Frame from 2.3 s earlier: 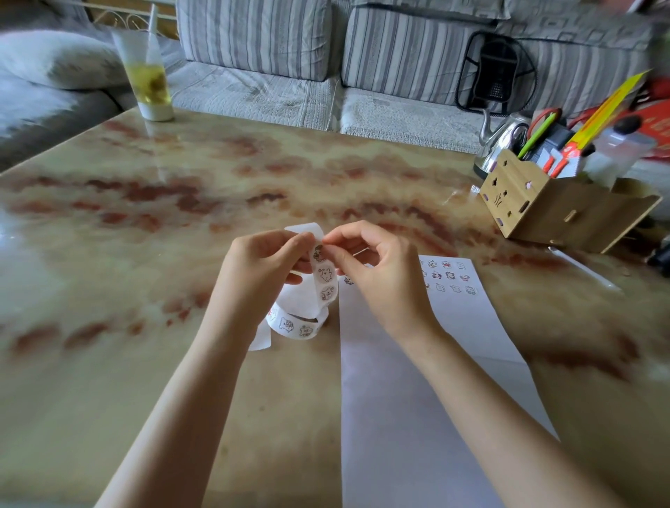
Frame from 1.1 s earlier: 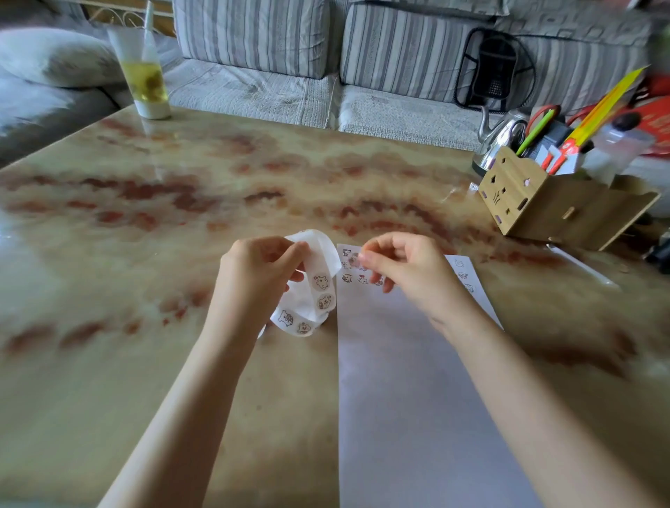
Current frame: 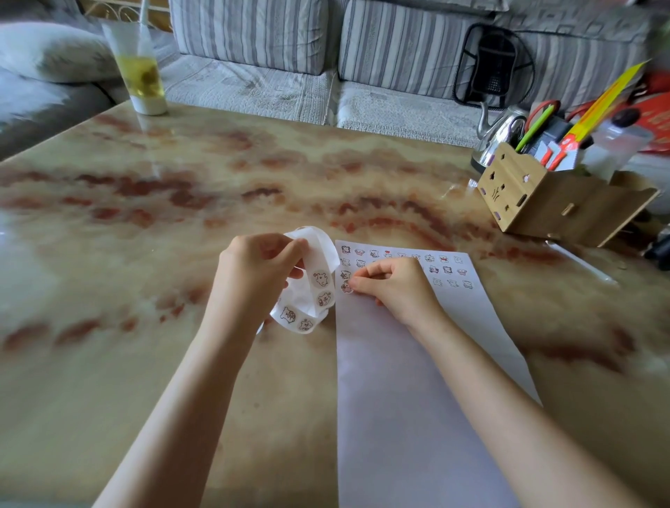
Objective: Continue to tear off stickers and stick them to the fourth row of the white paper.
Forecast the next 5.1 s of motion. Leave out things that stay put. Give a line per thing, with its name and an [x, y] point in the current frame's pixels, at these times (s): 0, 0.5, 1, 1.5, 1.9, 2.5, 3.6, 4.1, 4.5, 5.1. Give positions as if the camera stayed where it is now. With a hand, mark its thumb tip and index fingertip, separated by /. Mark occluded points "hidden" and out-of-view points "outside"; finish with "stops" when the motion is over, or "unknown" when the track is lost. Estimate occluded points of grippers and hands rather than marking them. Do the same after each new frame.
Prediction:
small round cartoon sticker: [321, 279] [321, 278] [318, 278] [320, 278] [320, 271] [324, 257] [328, 258] [334, 253] [370, 275] [363, 287]
small round cartoon sticker: [325, 299] [324, 298] [323, 297] [324, 298] [325, 291] [327, 277] [328, 279] [331, 271] [327, 278] [326, 278]
left hand: [298, 242]/[311, 255] [298, 240]/[311, 252] [298, 238]/[310, 252] [297, 240]/[310, 252] [298, 236]/[310, 248] [307, 221]/[318, 248] [318, 240]/[327, 250] [312, 240]/[322, 255] [308, 240]/[317, 253] [308, 240]/[317, 254]
right hand: [347, 281]/[350, 286] [344, 283]/[348, 285] [345, 283]/[351, 281] [344, 279]/[357, 275] [344, 247]/[343, 255] [328, 250]/[332, 245] [330, 251]/[332, 250] [339, 248]/[341, 252] [374, 272]/[375, 273] [364, 283]/[365, 286]

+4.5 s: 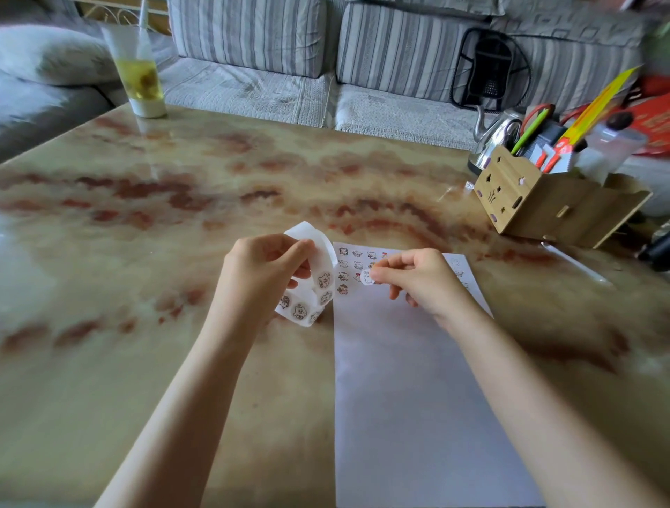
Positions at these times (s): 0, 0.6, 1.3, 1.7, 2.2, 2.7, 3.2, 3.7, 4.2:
small round cartoon sticker: [367, 277] [360, 288] stops
small round cartoon sticker: [325, 280] [323, 280] [323, 280] [324, 280] [323, 279] [323, 270] [328, 260] [330, 259] [329, 265]
small round cartoon sticker: [326, 297] [324, 298] [325, 298] [325, 297] [325, 297] [324, 288] [330, 278] [334, 277] [330, 285]
left hand: [306, 242]/[314, 255] [306, 242]/[314, 255] [305, 241]/[313, 255] [305, 241]/[314, 255] [305, 241]/[316, 253] [303, 234]/[315, 248] [316, 239]/[323, 255] [321, 243]/[334, 251] [322, 247]/[333, 258]
right hand: [372, 274]/[373, 275] [361, 285]/[363, 287] [356, 288]/[363, 288] [364, 279]/[372, 277] [359, 280]/[371, 277] [331, 261]/[334, 253] [334, 251]/[336, 246] [336, 254]/[335, 248] [330, 264]/[338, 263]

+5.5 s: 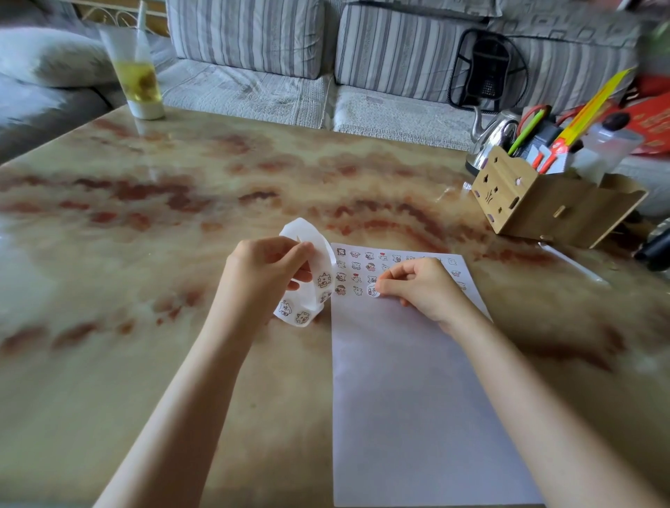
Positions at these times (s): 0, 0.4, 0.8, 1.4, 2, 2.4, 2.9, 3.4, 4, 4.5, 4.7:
small round cartoon sticker: [325, 280] [325, 280] [324, 280] [324, 280] [322, 272] [323, 262] [326, 263] [327, 267] [395, 285] [389, 291] [388, 291]
small round cartoon sticker: [325, 297] [325, 296] [324, 297] [324, 297] [324, 290] [328, 283] [332, 282] [332, 283] [329, 284] stops
left hand: [304, 243]/[317, 255] [305, 244]/[318, 255] [304, 244]/[317, 254] [303, 243]/[318, 255] [300, 239]/[316, 251] [314, 236]/[322, 257] [319, 243]/[329, 255] [318, 247]/[326, 262] [311, 246]/[322, 258] stops
right hand: [371, 287]/[376, 286] [372, 289]/[376, 288] [372, 290]/[376, 288] [366, 286]/[384, 278] [326, 264]/[330, 256] [328, 259]/[329, 252] [332, 257]/[332, 252] [333, 262]/[338, 265] [398, 281]/[399, 281] [392, 286]/[394, 286] [391, 288]/[392, 287]

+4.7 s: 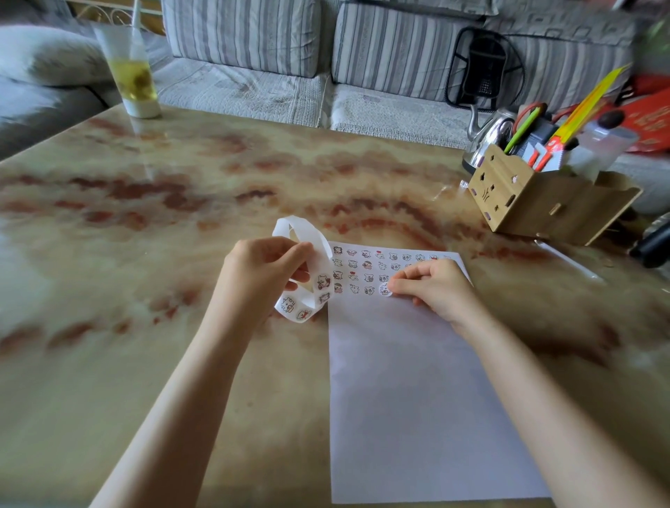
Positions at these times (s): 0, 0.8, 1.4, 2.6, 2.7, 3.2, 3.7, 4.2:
small round cartoon sticker: [323, 282] [323, 282] [323, 282] [335, 263] [335, 266] [336, 271] [347, 267] [409, 281]
small round cartoon sticker: [323, 297] [323, 298] [323, 298] [340, 281] [341, 283] [340, 289] stops
left hand: [306, 243]/[316, 256] [305, 244]/[315, 255] [305, 244]/[316, 254] [322, 236]/[328, 261] [329, 248]/[330, 264] [332, 252]/[334, 266] [325, 254]/[329, 268] [319, 251]/[324, 263]
right hand: [388, 286]/[389, 285] [385, 290]/[388, 289] [383, 282]/[396, 277] [343, 256]/[341, 251] [344, 257]/[339, 254] [340, 263]/[340, 260] [353, 266]/[354, 269] [413, 280]/[413, 279]

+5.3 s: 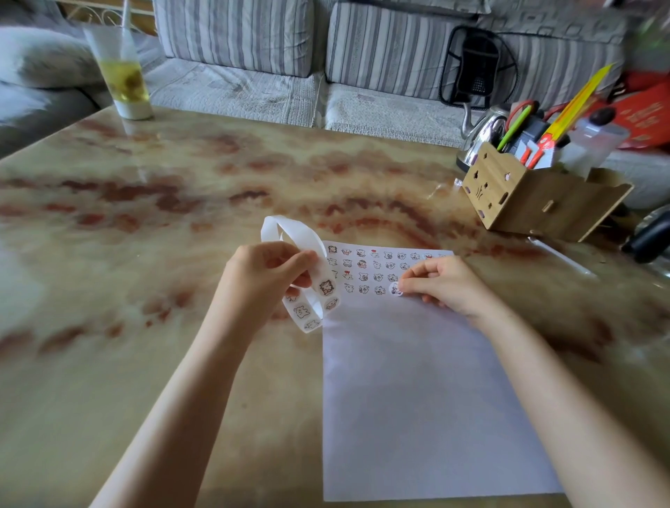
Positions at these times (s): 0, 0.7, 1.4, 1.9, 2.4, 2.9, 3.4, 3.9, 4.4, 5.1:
small round cartoon sticker: [327, 287] [325, 286] [326, 287] [326, 286] [327, 286] [326, 282] [323, 274] [328, 270] [332, 273] [382, 263]
left hand: [309, 253]/[317, 263] [309, 252]/[316, 262] [309, 253]/[316, 264] [307, 251]/[316, 263] [309, 252]/[316, 262] [308, 249]/[317, 260] [304, 240]/[312, 254] [322, 251]/[329, 261] [326, 253]/[333, 265] [314, 255]/[323, 266]
right hand: [395, 288]/[399, 285] [394, 288]/[399, 287] [396, 285]/[405, 276] [399, 279]/[407, 277] [390, 286]/[405, 278] [400, 282]/[404, 277] [328, 271]/[329, 267] [335, 265]/[330, 260] [334, 267]/[334, 264] [387, 261]/[386, 263]

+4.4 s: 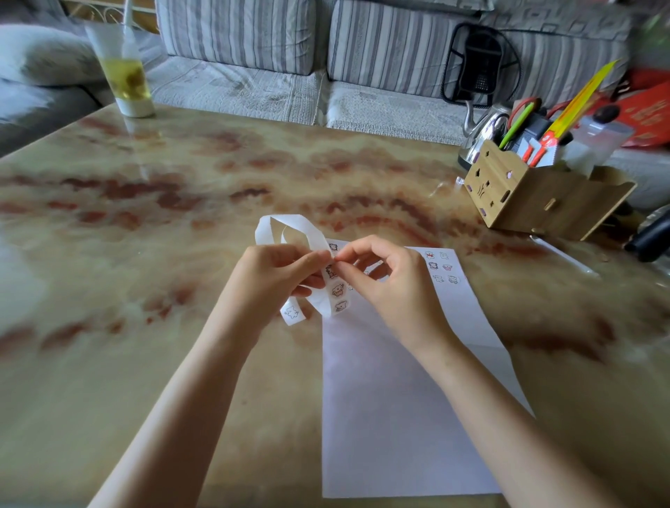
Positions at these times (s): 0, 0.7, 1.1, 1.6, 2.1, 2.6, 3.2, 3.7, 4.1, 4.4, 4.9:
small round cartoon sticker: [332, 270] [382, 261] [419, 283] [413, 284] [411, 286] [410, 287] [411, 288] [411, 288] [411, 288] [411, 288] hidden
left hand: [326, 251]/[333, 263] [314, 252]/[323, 264] [314, 251]/[323, 260] [312, 251]/[320, 260] [312, 250]/[321, 259] [312, 250]/[321, 258] [311, 250]/[322, 258] [312, 249]/[321, 260] [311, 250]/[320, 260] [311, 248]/[320, 258] [306, 237]/[314, 251]
right hand: [334, 264]/[334, 261] [387, 258]/[387, 261] [423, 279]/[424, 279] [417, 280]/[417, 280] [412, 283]/[417, 283] [412, 285]/[415, 283] [416, 282]/[421, 278] [411, 279]/[419, 277] [417, 282]/[422, 276] [403, 280]/[420, 276] [371, 256]/[372, 258]

